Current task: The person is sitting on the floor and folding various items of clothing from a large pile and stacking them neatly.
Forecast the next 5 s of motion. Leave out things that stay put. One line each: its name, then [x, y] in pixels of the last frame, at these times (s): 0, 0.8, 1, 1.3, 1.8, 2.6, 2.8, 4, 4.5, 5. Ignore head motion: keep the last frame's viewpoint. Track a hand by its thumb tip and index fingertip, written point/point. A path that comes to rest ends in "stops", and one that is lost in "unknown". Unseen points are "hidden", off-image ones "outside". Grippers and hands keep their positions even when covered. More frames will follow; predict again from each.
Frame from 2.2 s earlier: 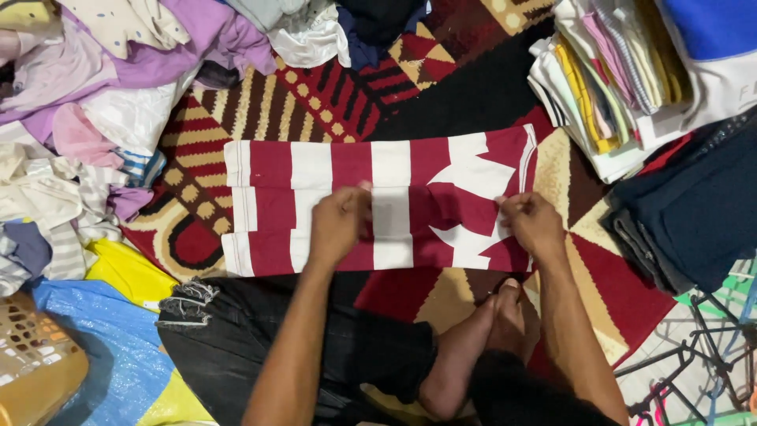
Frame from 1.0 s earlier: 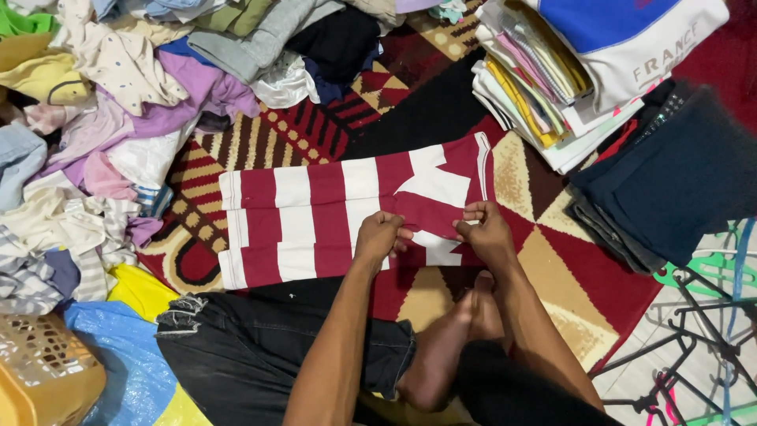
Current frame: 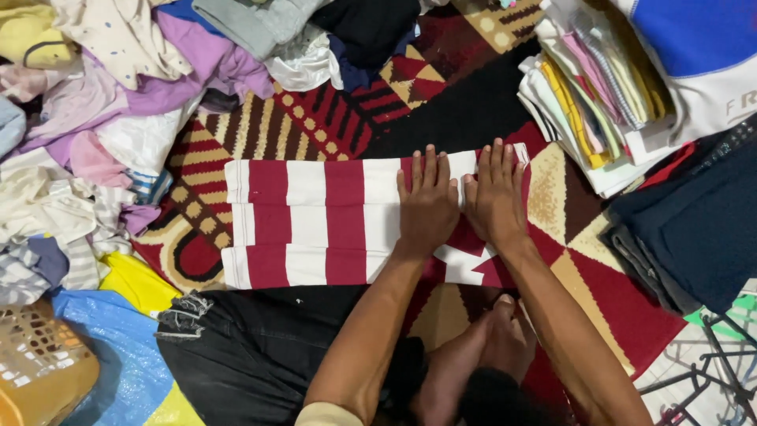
left hand: [455, 182]/[444, 154] [282, 179]/[268, 157] [273, 178]/[255, 159] [270, 176]/[244, 159] [269, 180]/[241, 162] [268, 179]/[240, 162] [263, 178]/[232, 160] [433, 265]/[424, 230] [476, 264]/[475, 233] [480, 215]/[481, 202]
right hand: [466, 176]/[485, 150] [457, 177]/[479, 149] [456, 174]/[487, 149] [480, 167]/[501, 148] [489, 179]/[505, 151] [525, 204]/[546, 183] [523, 219]/[542, 194] [489, 260]/[503, 233] [512, 254]/[517, 251] [531, 260]/[533, 258]

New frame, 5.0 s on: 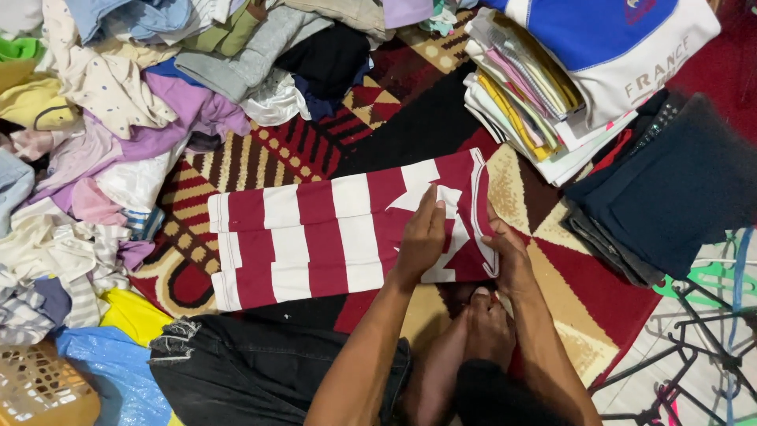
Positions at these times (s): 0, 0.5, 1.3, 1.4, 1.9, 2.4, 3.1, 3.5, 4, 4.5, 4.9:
red and white striped T-shirt: [352, 233] [321, 236] [308, 231] [301, 233] [290, 233] [286, 235] [286, 227] [290, 227] [284, 230] [284, 230] [290, 233]
left hand: [440, 205]/[439, 193] [371, 199]/[385, 201] [251, 221]/[268, 216] [242, 224]/[259, 219] [221, 221]/[244, 223] [186, 195]/[215, 205] [240, 227]/[253, 237] [259, 256]/[251, 273] [355, 278]/[353, 277] [368, 272]/[354, 271] [363, 271]/[360, 273]
right hand: [488, 237]/[490, 235] [373, 257]/[375, 251] [431, 234]/[428, 249] [430, 235]/[426, 248] [407, 252]/[406, 245] [411, 252]/[409, 248] [411, 247]/[407, 245] [406, 247]/[402, 245] [401, 254]/[399, 256] [383, 232]/[382, 230] [363, 233]/[364, 231]

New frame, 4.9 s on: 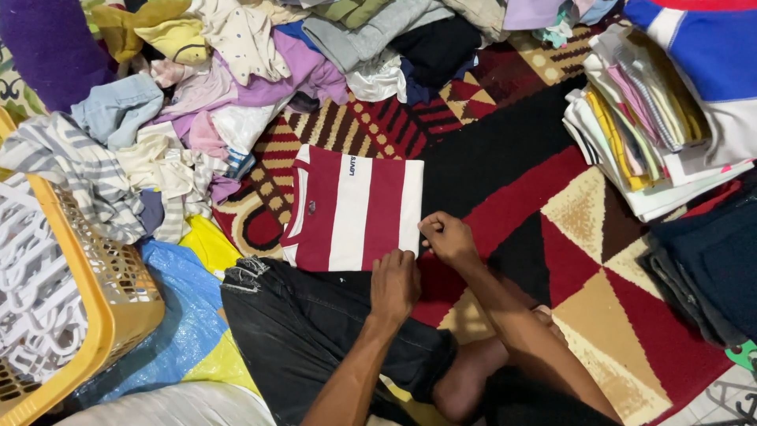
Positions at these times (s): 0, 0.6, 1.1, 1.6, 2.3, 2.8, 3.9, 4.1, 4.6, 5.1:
red and white striped T-shirt: [355, 212] [371, 215] [413, 234] [426, 241] [431, 248] [429, 249] [430, 242] stops
left hand: [414, 265]/[411, 266] [434, 271]/[431, 268] [474, 304]/[473, 293] [485, 320]/[479, 309] [456, 225]/[462, 206] [394, 192]/[392, 179] [423, 260]/[438, 265] [441, 262]/[447, 289] [352, 228]/[351, 260] [410, 281]/[417, 288]
right hand: [422, 229]/[422, 228] [441, 235]/[441, 232] [482, 229]/[484, 227] [499, 221]/[505, 222] [475, 232]/[483, 207] [469, 231]/[481, 205] [469, 250]/[468, 266] [456, 295]/[451, 309] [456, 281]/[451, 300] [461, 282]/[445, 291]

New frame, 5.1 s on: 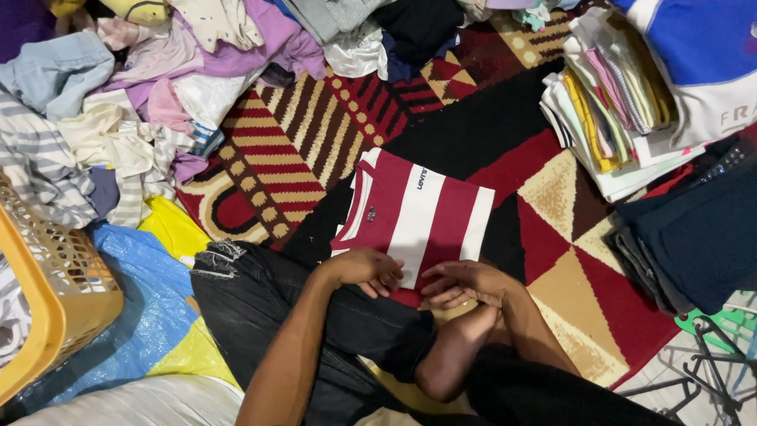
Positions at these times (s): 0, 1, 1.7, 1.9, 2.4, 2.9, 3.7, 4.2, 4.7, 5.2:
red and white striped T-shirt: [413, 225] [409, 227] [416, 228] [416, 229] [419, 228] [416, 234] [420, 235] [510, 196] outside outside
left hand: [393, 268]/[399, 274] [379, 249]/[375, 276] [345, 212]/[338, 218] [356, 218]/[345, 214] [362, 212]/[354, 216] [368, 195]/[358, 203] [373, 199]/[368, 193] [487, 126]/[485, 114] unknown
right hand: [442, 268]/[426, 277] [458, 249]/[453, 282] [501, 220]/[486, 227] [499, 219]/[485, 225] [501, 218]/[487, 226] [480, 230]/[489, 237] [486, 229]/[487, 232] [593, 233]/[592, 231] outside outside

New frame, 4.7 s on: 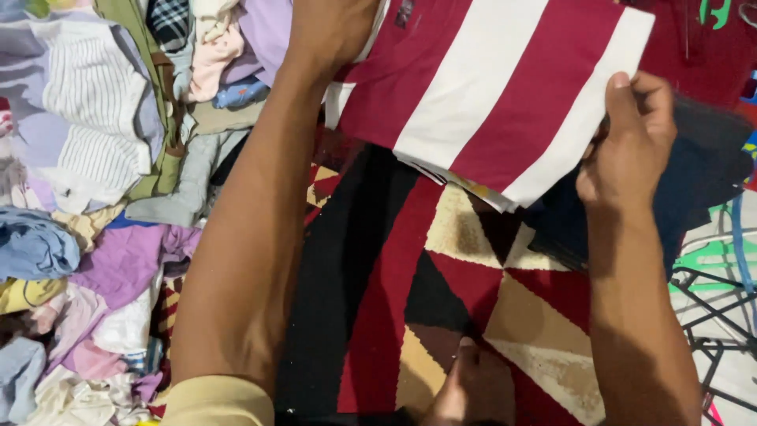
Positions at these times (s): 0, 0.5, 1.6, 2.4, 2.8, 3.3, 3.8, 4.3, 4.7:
red and white striped T-shirt: [485, 77] [488, 61] [418, 58] stops
light gray knit shorts: [187, 189] [187, 189] [187, 189] [183, 185] [342, 269] [358, 299] [334, 294] [344, 283] [347, 277]
right hand: [620, 85]/[615, 81] [544, 42]/outside [362, 344]/[362, 345] [342, 343]/[363, 352] [356, 317]/[363, 329] [392, 294]/[398, 284] [391, 286]/[400, 274] [410, 255]/[430, 222] [421, 264]/[442, 245]

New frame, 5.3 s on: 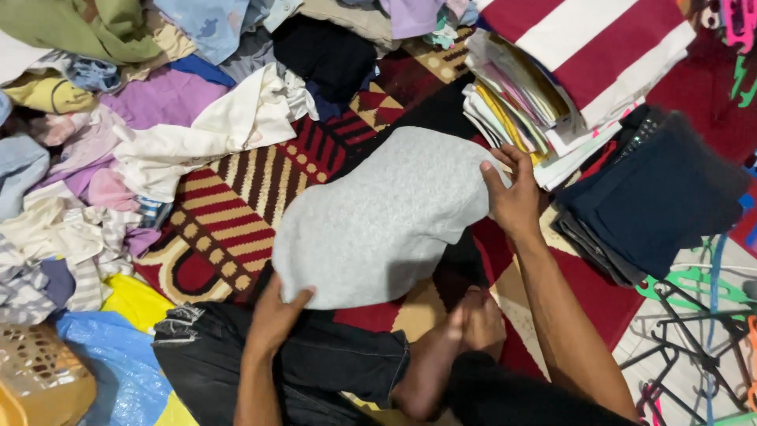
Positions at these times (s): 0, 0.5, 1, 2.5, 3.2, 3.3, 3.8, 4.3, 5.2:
light gray knit shorts: [381, 221] [380, 227] [376, 244] [361, 168] [381, 241] [384, 239] [386, 208] [393, 190] [391, 248]
left hand: [308, 293]/[295, 273] [322, 276]/[315, 280] [286, 275]/[296, 262] [236, 204]/[251, 187] [303, 308]/[319, 313] [301, 303]/[320, 302] [284, 234]/[304, 218] [331, 218]/[320, 213] [324, 224]/[320, 224]
right hand: [483, 173]/[502, 154] [418, 286]/[443, 259] [467, 275]/[456, 267] [510, 166]/[491, 131] [485, 298]/[464, 281] [483, 298]/[464, 276] [484, 239]/[479, 231] [463, 226]/[467, 226] [471, 232]/[475, 235]

